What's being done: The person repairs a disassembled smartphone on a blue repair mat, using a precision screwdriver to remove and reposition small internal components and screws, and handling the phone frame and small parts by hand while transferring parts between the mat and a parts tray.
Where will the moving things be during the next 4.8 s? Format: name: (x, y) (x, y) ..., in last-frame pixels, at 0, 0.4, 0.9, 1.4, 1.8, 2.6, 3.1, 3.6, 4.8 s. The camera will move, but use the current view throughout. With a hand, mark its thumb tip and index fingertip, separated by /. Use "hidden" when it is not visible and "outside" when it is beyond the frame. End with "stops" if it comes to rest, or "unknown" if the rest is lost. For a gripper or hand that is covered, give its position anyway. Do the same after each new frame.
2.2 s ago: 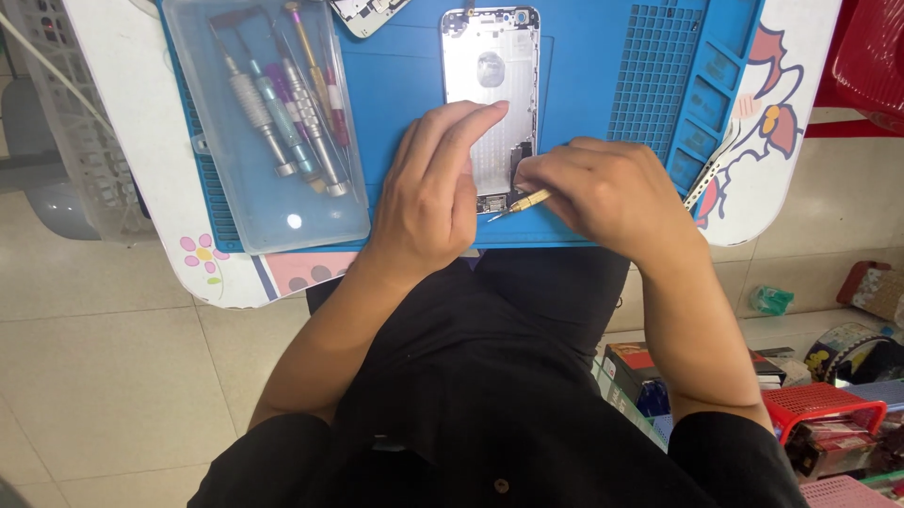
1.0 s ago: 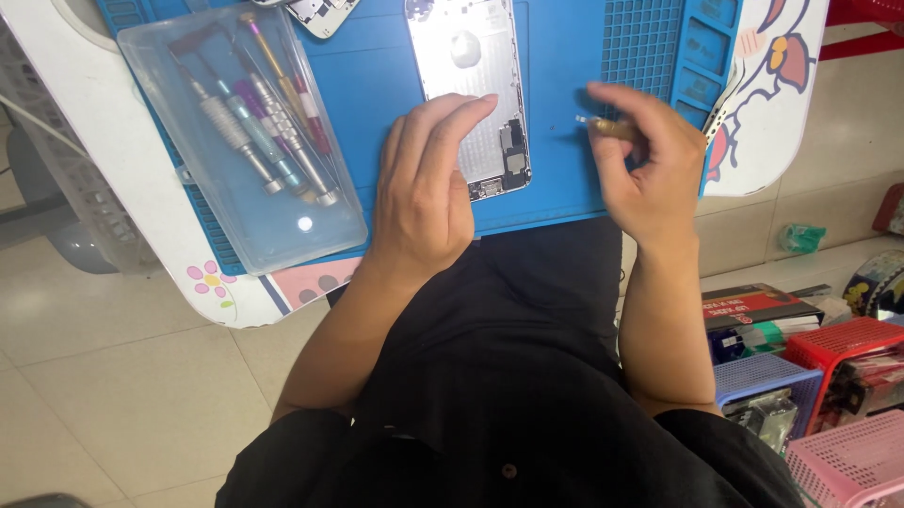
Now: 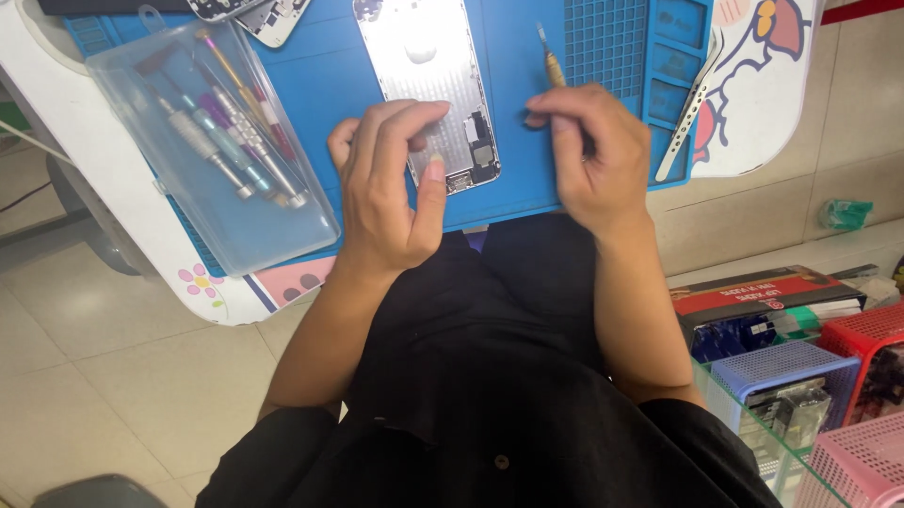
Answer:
gold precision screwdriver: (558, 79) (574, 83) (601, 123) (599, 110) (595, 106) (551, 129) (550, 132) (554, 130) (551, 138)
left hand: (439, 168)/(441, 109) (439, 168)/(433, 114) (431, 161)/(439, 124) (428, 153)/(436, 118) (435, 156)/(438, 122) (476, 165)/(455, 154) (473, 161)/(457, 155) (469, 160)/(456, 158) (475, 173)/(455, 148)
right hand: (566, 100)/(548, 100) (570, 116)/(555, 111) (565, 126)/(578, 77) (589, 102)/(564, 91) (590, 102)/(566, 90) (544, 125)/(543, 128) (537, 127)/(537, 131) (544, 127)/(540, 125) (539, 135)/(536, 132)

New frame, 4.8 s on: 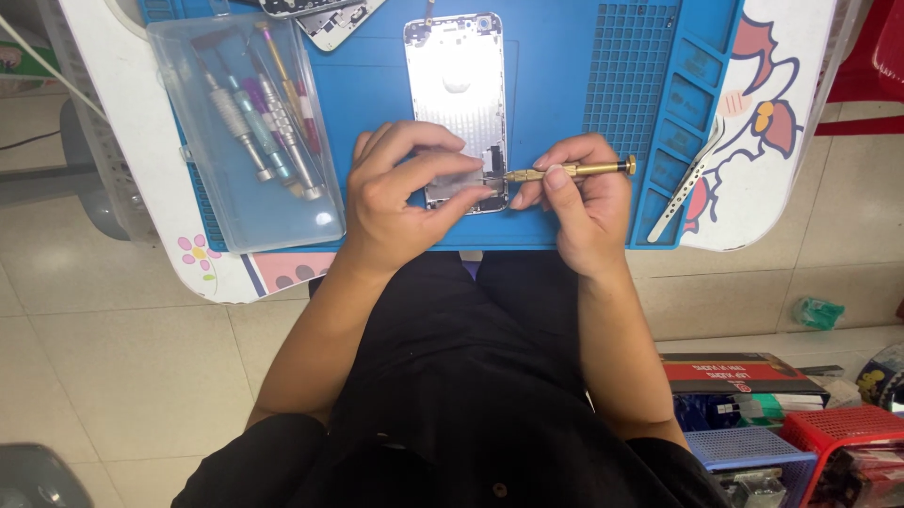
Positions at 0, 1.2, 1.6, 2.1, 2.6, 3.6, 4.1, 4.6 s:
gold precision screwdriver: (562, 172) (558, 207) (548, 209) (522, 217) (501, 221) (510, 213) (616, 182) (561, 188)
left hand: (488, 192)/(474, 165) (482, 199)/(481, 160) (480, 198)/(479, 160) (479, 200)/(475, 154) (476, 201)/(470, 158) (481, 193)/(477, 151) (466, 193)/(464, 153) (440, 162)/(460, 139)
right hand: (551, 168)/(548, 165) (527, 211)/(533, 197) (507, 203)/(521, 198) (500, 222)/(524, 195) (501, 232)/(522, 223) (503, 221)/(498, 187) (601, 192)/(606, 186) (564, 190)/(567, 181)

